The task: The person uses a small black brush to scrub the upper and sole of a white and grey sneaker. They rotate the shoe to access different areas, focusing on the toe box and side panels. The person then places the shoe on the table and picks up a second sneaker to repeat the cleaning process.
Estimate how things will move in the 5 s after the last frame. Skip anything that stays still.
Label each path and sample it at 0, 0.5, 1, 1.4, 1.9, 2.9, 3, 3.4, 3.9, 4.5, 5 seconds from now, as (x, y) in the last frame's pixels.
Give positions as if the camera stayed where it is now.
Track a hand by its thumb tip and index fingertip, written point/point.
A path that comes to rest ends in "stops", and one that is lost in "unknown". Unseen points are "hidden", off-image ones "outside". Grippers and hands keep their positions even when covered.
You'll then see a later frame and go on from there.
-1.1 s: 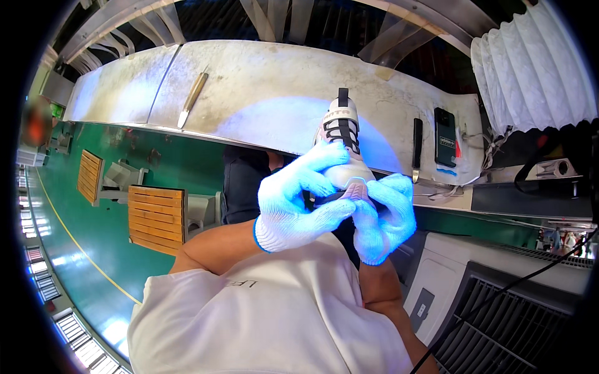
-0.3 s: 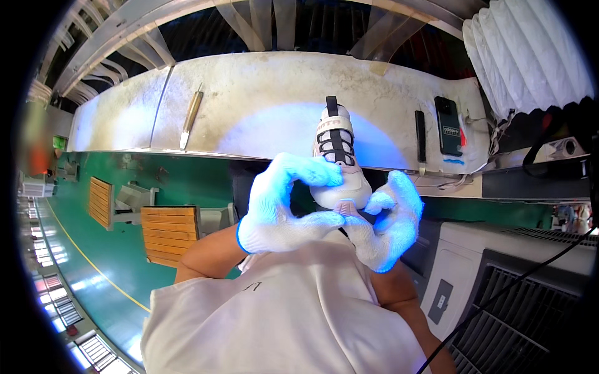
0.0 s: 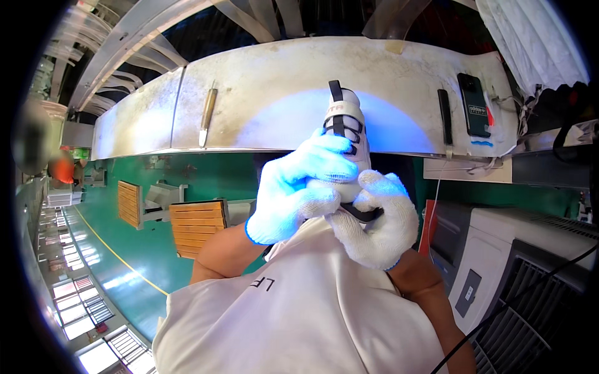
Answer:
white and grey sneaker: (346, 156) (348, 148) (341, 142) (333, 143) (329, 140) (324, 117) (324, 117) (321, 112) (311, 112) (325, 112) (323, 110)
left hand: (334, 206)/(346, 176) (333, 213)/(337, 160) (323, 197)/(323, 151) (320, 186)/(314, 146) (317, 176)/(309, 140) (297, 150)/(302, 113) (298, 149)/(301, 112) (292, 142)/(297, 107) (304, 133)/(291, 105) (288, 143)/(314, 89) (304, 134)/(306, 81)
right hand: (328, 205)/(358, 196) (320, 190)/(357, 156) (310, 176)/(346, 154) (302, 172)/(336, 150) (308, 175)/(340, 151) (305, 150)/(334, 122) (305, 149)/(334, 121) (310, 137)/(338, 108) (301, 128)/(328, 101) (313, 137)/(341, 110) (315, 132)/(342, 104)

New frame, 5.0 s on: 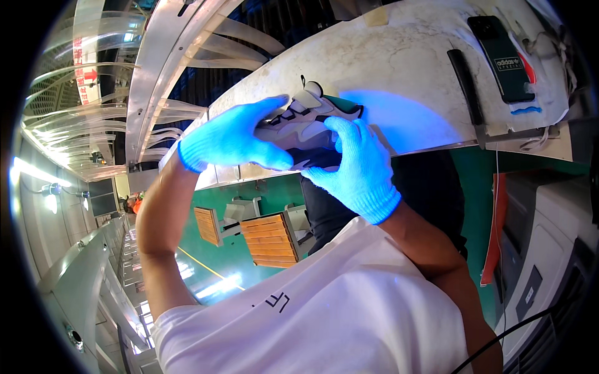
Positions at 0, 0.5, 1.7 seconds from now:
white and grey sneaker: (305, 134) (312, 133) (372, 177)
left hand: (288, 168)/(290, 104) (338, 148)/(296, 128) (385, 215)/(373, 185)
right hand: (308, 156)/(309, 129) (307, 151)/(305, 123) (344, 233)/(369, 145)

